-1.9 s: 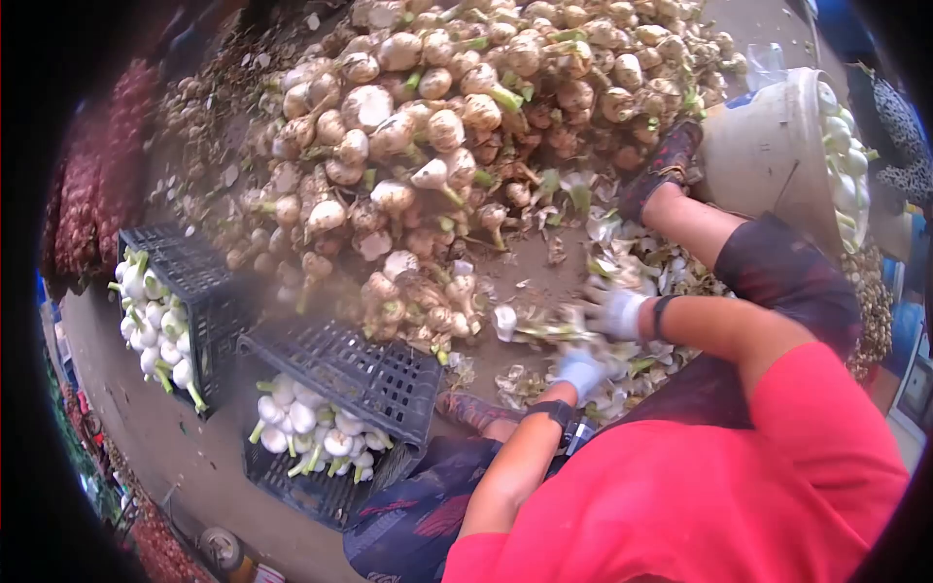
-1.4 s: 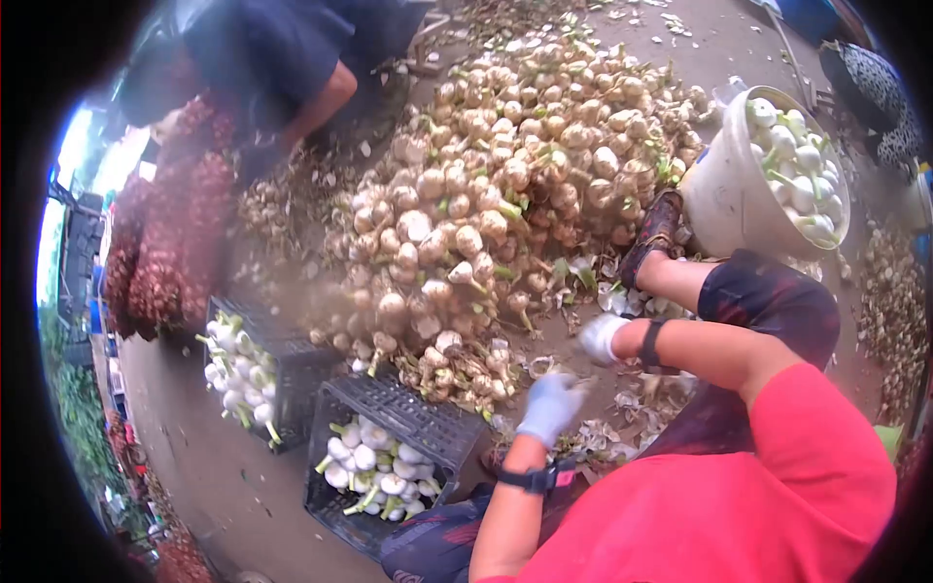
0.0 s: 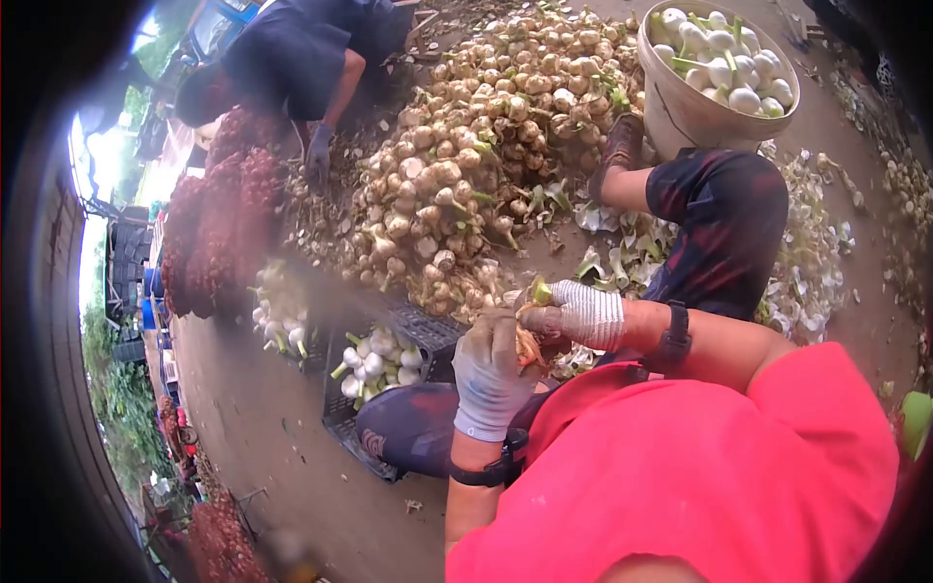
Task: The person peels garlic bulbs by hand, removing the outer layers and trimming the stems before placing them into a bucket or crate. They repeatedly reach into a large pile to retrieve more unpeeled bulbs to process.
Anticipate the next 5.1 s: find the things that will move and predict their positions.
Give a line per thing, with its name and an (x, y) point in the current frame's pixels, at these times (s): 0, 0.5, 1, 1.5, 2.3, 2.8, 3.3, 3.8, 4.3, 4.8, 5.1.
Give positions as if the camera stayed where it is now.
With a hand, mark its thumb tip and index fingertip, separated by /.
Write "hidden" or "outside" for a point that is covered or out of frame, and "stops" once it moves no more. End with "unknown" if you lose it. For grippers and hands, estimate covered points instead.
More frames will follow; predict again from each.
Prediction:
garlic bulb with slim stem: (525, 341) (507, 335) (520, 320) (563, 270) (499, 295) (492, 291) (375, 338) hidden hidden hidden hidden
garlic bulb with short stem: hidden hidden hidden hidden hidden hidden hidden (500, 208) (507, 302) (488, 319) (498, 314)
left hand: (528, 352)/(511, 314) (520, 342)/(485, 303) (504, 305)/(493, 296) (457, 310)/(495, 281) (474, 288)/(471, 280) (468, 275)/(467, 271) (356, 341)/(343, 338) (494, 238)/(484, 221) (520, 319)/(490, 280) (478, 320)/(491, 297) (494, 300)/(496, 292)
right hand: (520, 315)/(524, 340) (529, 326)/(525, 326) (535, 333)/(537, 336) (575, 312)/(564, 308) (519, 308)/(529, 292) (519, 279)/(525, 278) (559, 196)/(541, 172) (525, 182)/(505, 174) (508, 272)/(518, 295) (524, 311)/(514, 319) (526, 311)/(525, 323)

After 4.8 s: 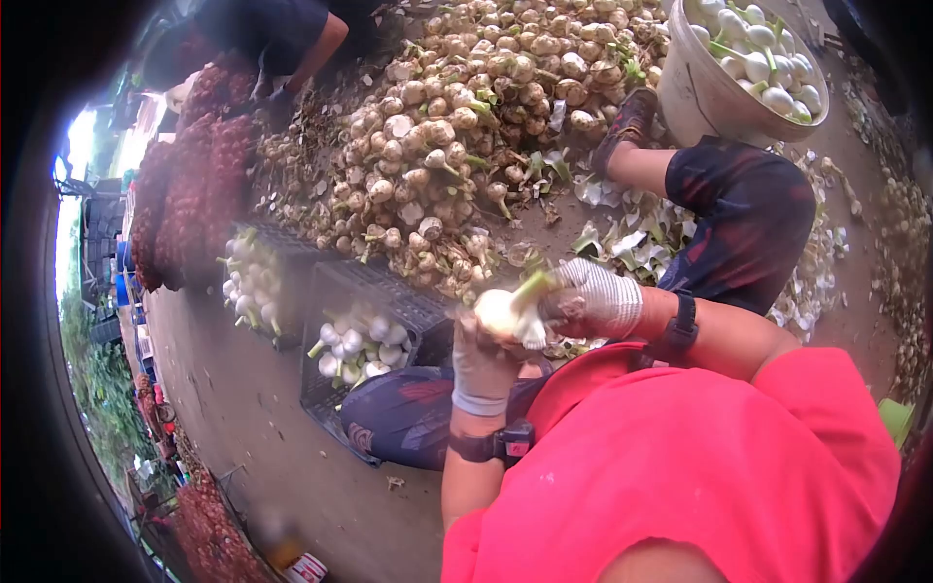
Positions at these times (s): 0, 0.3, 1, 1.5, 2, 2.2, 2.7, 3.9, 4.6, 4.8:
garlic bulb with short stem: (500, 313) (511, 307) (504, 291) (474, 262) (335, 321) hidden hidden hidden hidden hidden
small garlic bulb: hidden hidden hidden hidden hidden hidden (494, 242) (553, 320) (546, 306) (548, 277)
left hand: (490, 315)/(503, 287) (507, 290)/(508, 279) (454, 265)/(485, 260) (434, 264)/(463, 259) (327, 331)/(320, 320) (377, 306)/(357, 290) (512, 249)/(490, 224) (550, 329)/(556, 303) (523, 295)/(534, 261) (551, 301)/(513, 244)
right hand: (542, 305)/(529, 312) (547, 307)/(543, 320) (563, 265)/(523, 226) (608, 267)/(600, 255) (559, 214)/(553, 195) (569, 135)/(561, 116) (522, 241)/(503, 216) (570, 310)/(579, 330) (589, 306)/(594, 324) (585, 294)/(582, 307)

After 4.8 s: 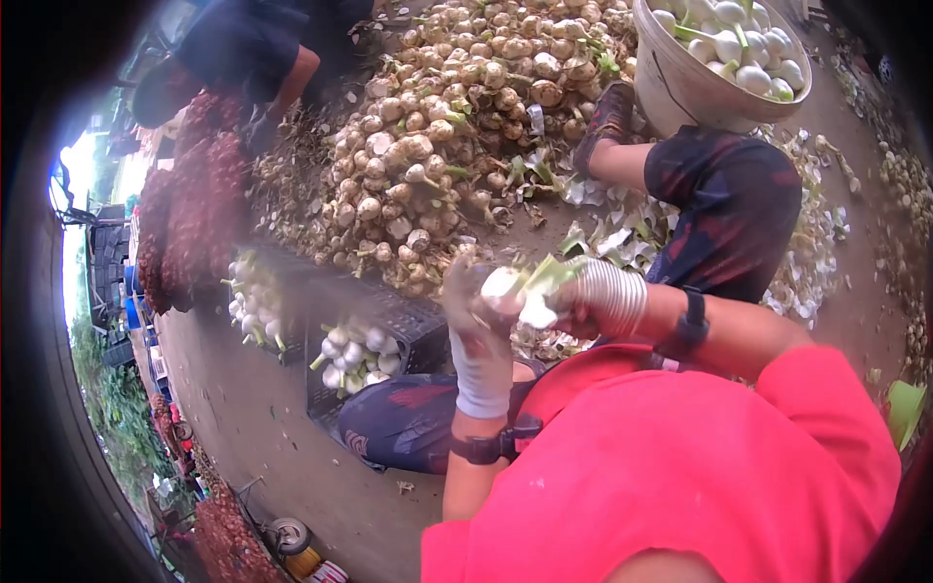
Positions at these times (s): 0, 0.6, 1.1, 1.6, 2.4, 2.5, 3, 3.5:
small garlic bulb: (503, 290) (501, 299) (525, 322) (483, 309) (490, 260) hidden hidden hidden
left hand: (497, 316)/(474, 258) (477, 280)/(480, 258) (507, 305)/(501, 264) (437, 286)/(466, 264) (450, 247)/(485, 232) (478, 203)/(545, 182) (582, 258)/(566, 225) (477, 254)/(469, 244)
right hand: (541, 305)/(540, 317) (551, 293)/(550, 273) (540, 295)/(544, 296) (530, 314)/(514, 298) (571, 241)/(542, 211) (567, 234)/(533, 206) (564, 224)/(532, 188) (553, 56)/(561, 44)

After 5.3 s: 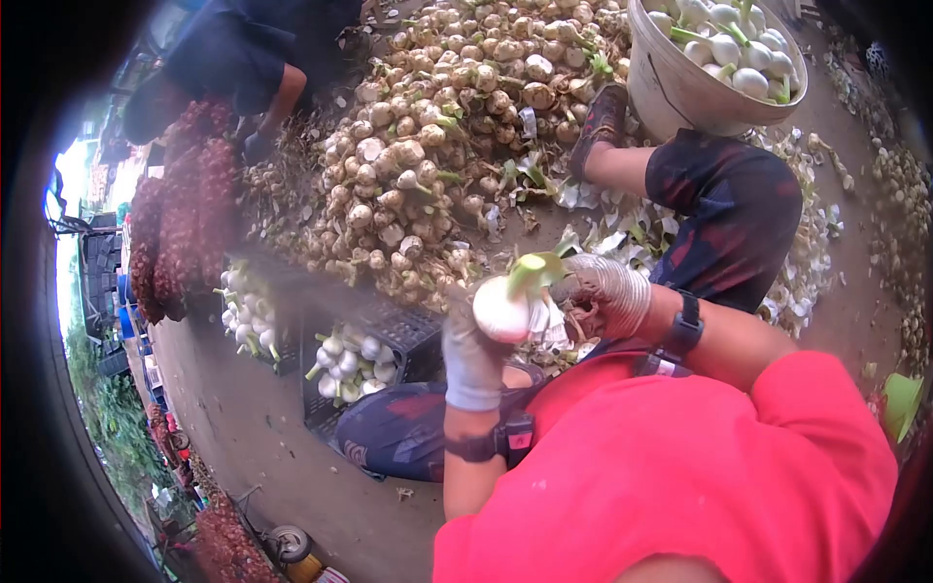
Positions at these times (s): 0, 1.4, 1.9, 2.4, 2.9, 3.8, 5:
large round garlic bulb: (503, 309) (507, 361) (375, 376) stops
garlic bulb with long stem: hidden hidden hidden hidden (494, 188) (489, 298) (530, 302)
left hand: (446, 299)/(482, 280) (464, 371)/(455, 364) (450, 310)/(442, 292) (467, 279)/(475, 279) (462, 231)/(464, 214) (490, 310)/(475, 275) (526, 274)/(527, 281)
right hand: (543, 292)/(547, 304) (557, 265)/(559, 257) (518, 99)/(517, 73) (536, 107)/(533, 90) (512, 191)/(506, 163) (524, 265)/(516, 275) (541, 305)/(544, 298)

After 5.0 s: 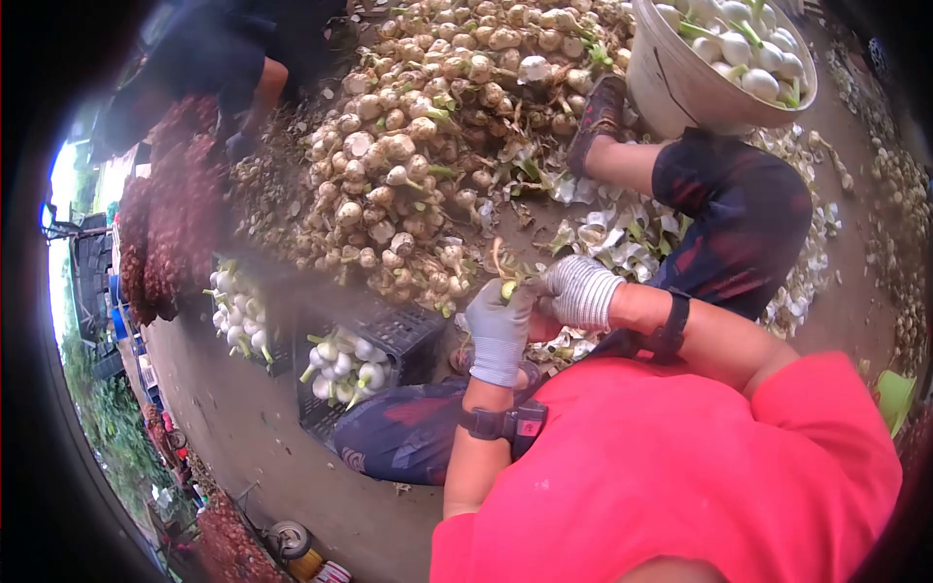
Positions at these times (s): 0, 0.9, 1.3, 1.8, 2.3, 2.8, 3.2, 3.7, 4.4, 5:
garlic bulb with long stem: (528, 309) (520, 306) (492, 349) (460, 300) hidden hidden hidden hidden hidden hidden
garlic bulb with leafy green stem: (579, 82) (579, 82) (579, 82) (579, 82) (552, 94) (519, 111) (445, 303) (476, 339) (507, 328) (495, 317)
left hand: (524, 281)/(525, 287) (504, 321)/(500, 316) (442, 378)/(445, 364) (412, 323)/(430, 292) (399, 325)/(378, 315) (452, 238)/(446, 218) (409, 313)/(454, 284) (473, 345)/(451, 301) (475, 325)/(491, 300) (504, 323)/(463, 288)
right hand: (539, 313)/(543, 304) (541, 272)/(533, 271) (547, 358)/(536, 351) (511, 316)/(505, 279) (558, 95)/(560, 78) (519, 124)/(524, 94) (480, 258)/(472, 246) (492, 315)/(504, 329) (534, 304)/(525, 308) (537, 339)/(526, 341)

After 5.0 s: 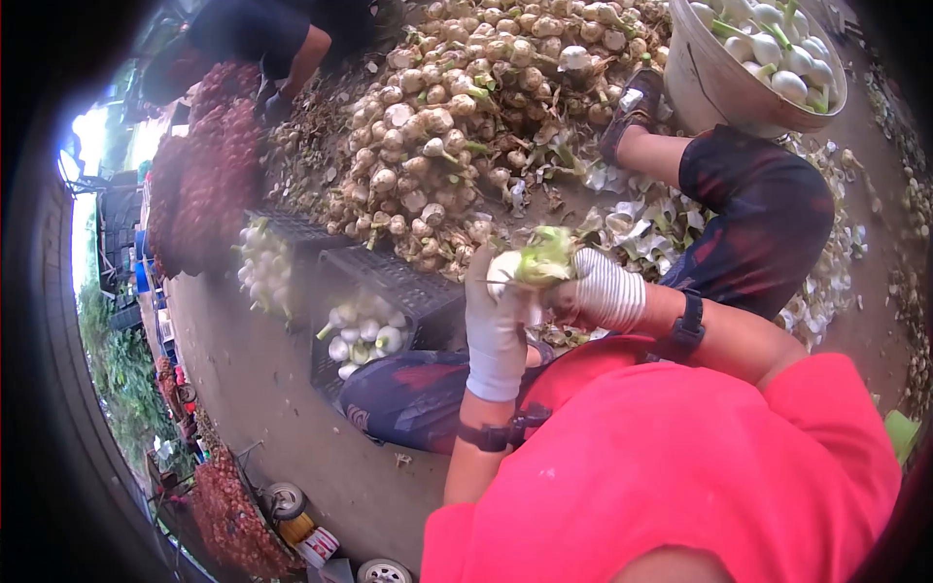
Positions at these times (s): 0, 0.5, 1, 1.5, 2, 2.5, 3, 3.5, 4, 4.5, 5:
garlic bulb with leafy green stem: (512, 277) (477, 287) (499, 284) (504, 289) (493, 280) (450, 307) (463, 295) (464, 304) hidden hidden hidden
left hand: (520, 285)/(485, 250) (467, 298)/(461, 261) (513, 294)/(492, 258) (476, 294)/(521, 241) (478, 304)/(504, 254) (421, 294)/(435, 267) (440, 278)/(457, 266) (436, 277)/(458, 276) (536, 491)/(538, 510) (366, 249)/(356, 225) (427, 263)/(410, 238)
right hand: (550, 303)/(539, 305) (579, 253)/(553, 188) (532, 224)/(517, 202) (540, 312)/(507, 255) (526, 290)/(519, 270) (585, 295)/(554, 266) (600, 358)/(582, 349) (588, 386)/(569, 393) (601, 291)/(595, 279) (575, 285)/(563, 276) (558, 54)/(570, 60)

